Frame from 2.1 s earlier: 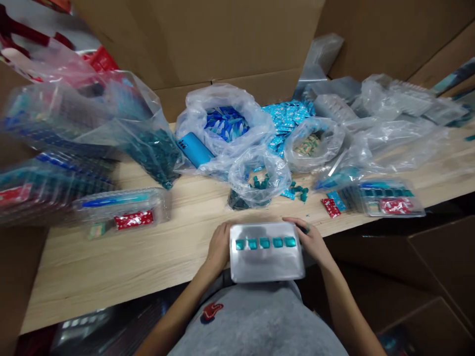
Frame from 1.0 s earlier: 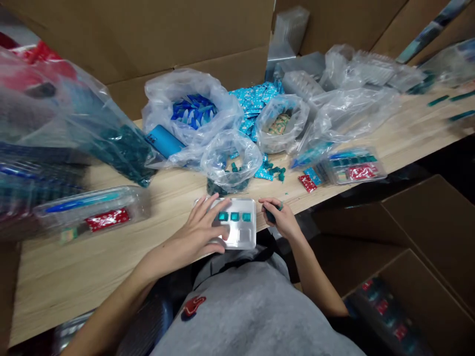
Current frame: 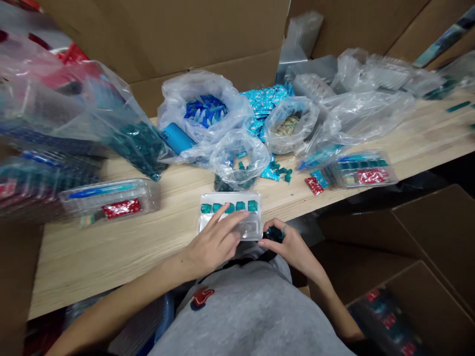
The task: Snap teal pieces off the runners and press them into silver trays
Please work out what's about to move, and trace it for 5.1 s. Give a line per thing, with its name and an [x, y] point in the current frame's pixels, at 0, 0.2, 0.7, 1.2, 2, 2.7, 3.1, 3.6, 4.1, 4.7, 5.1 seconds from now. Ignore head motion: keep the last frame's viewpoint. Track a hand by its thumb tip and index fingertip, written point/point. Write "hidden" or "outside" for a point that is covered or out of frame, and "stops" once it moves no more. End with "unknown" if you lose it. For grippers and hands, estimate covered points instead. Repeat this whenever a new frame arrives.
clear tray for teal pieces: [229, 213] [230, 217] [150, 238] [157, 235] stops
handful of teal pieces: [274, 234] [276, 229] [280, 200] [238, 206] [258, 200] [257, 197] [242, 201] [244, 205] [241, 222] [265, 202] [247, 195]
teal square piece: hidden hidden hidden [220, 203] [216, 220] [209, 208] stops
teal square piece: hidden hidden hidden hidden hidden hidden hidden [221, 206] [220, 223] [218, 208] [219, 208]
left hand: [233, 238]/[241, 242] [240, 250]/[242, 251] [160, 249]/[164, 250] [215, 210]/[222, 198] [214, 226]/[218, 219] [201, 205]/[204, 199] [228, 198]/[234, 194] [225, 207]/[218, 208] [221, 223]/[213, 227] [217, 204]/[218, 206] [231, 203]/[232, 194]
right hand: [257, 239]/[263, 235] [260, 230]/[265, 231] [267, 194]/[267, 183] [218, 213]/[223, 193] [240, 204]/[238, 200] [237, 198]/[234, 186] [224, 206]/[217, 174] [224, 206]/[223, 207] [226, 225]/[225, 229] [249, 193]/[247, 191] [238, 177]/[231, 183]

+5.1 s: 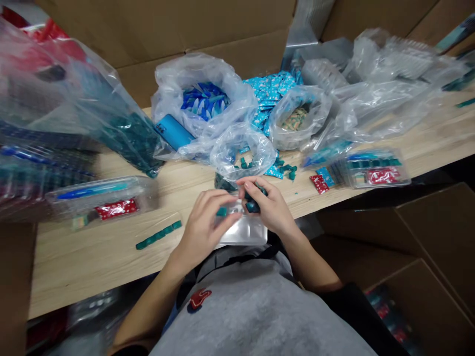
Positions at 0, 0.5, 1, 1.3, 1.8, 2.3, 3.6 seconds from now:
handful of teal pieces: [254, 201] [255, 201] [256, 200] [251, 199] [254, 199] [256, 203] [279, 198]
teal square piece: hidden [231, 198] [221, 204] [224, 202] [233, 204] [241, 213] [234, 212]
left hand: [236, 209]/[237, 199] [233, 205]/[230, 192] [231, 209]/[221, 203] [226, 207]/[217, 208] [228, 202]/[221, 189] [234, 213]/[240, 210] [241, 241]/[241, 250]
right hand: [245, 181]/[235, 186] [235, 199]/[231, 196] [234, 201]/[239, 205] [233, 198]/[230, 195] [233, 208]/[237, 205] [240, 206]/[236, 209] [271, 185]/[264, 190]

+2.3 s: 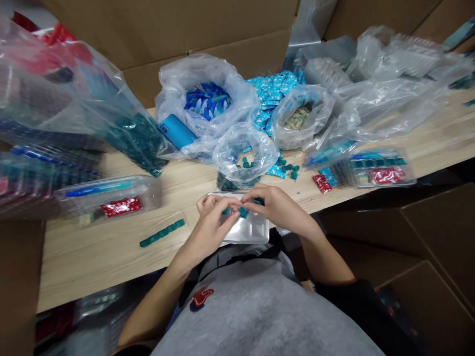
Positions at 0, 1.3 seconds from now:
handful of teal pieces: [258, 202] [280, 196]
left hand: [235, 211]/[242, 208] [243, 239]/[242, 248]
right hand: [241, 204]/[237, 207] [272, 183]/[265, 188]

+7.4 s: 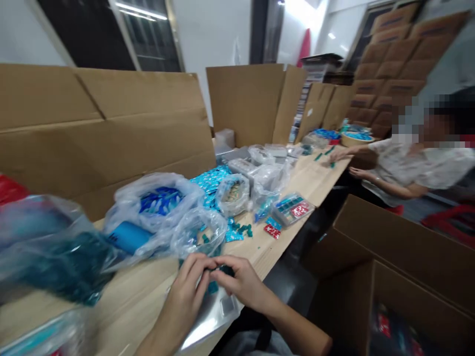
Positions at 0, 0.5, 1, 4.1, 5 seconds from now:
clear tray for teal pieces: [209, 302] [209, 302] [209, 302] [206, 259] outside
handful of teal pieces: [226, 270] [226, 260] [242, 259] hidden [176, 319]
left hand: [203, 270]/[213, 270] [199, 279]/[205, 260] [176, 341]/[182, 325] outside outside
right hand: [207, 275]/[200, 269] [215, 267]/[213, 270] [228, 264]/[225, 263] [233, 273]/[232, 276] [166, 329]/[157, 321]

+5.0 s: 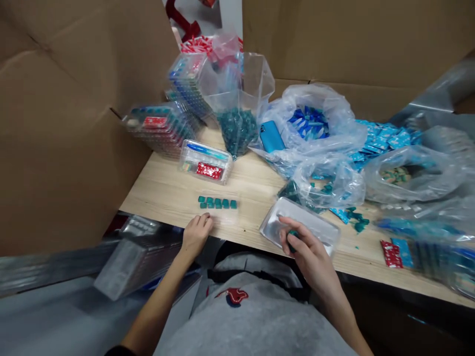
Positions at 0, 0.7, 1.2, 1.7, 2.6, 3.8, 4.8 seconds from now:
clear tray for teal pieces: [219, 209] [232, 215] stops
handful of teal pieces: [293, 239] [318, 251] [316, 252] [329, 250] [327, 250] hidden hidden
teal square piece: hidden [310, 245] [290, 232] [286, 226] [294, 238] [285, 226] [278, 218]
left hand: [213, 222]/[213, 223] [320, 252]/[327, 244] unknown
right hand: [286, 238]/[277, 222] [306, 257]/[306, 215] [302, 240]/[297, 230] [314, 233]/[309, 234] [308, 240]/[316, 243] [349, 238]/[343, 247] [346, 238]/[343, 221]

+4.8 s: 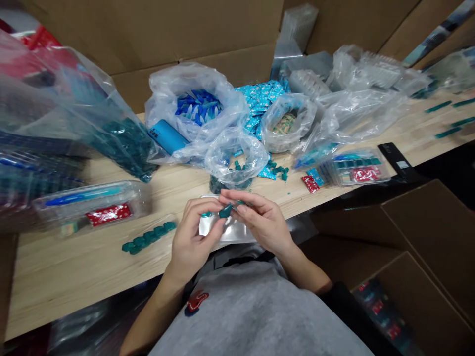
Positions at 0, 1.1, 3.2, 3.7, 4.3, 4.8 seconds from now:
teal square piece: [226, 211] [222, 228] [218, 211] stops
left hand: [223, 216]/[222, 208] [221, 233]/[228, 226] [222, 251]/[232, 252] [222, 236]/[229, 243] [218, 245]/[225, 242] [226, 246]/[229, 238]
right hand: [235, 207]/[226, 194] [237, 224]/[240, 226] [286, 178]/[273, 170] [281, 168]/[274, 169] unknown

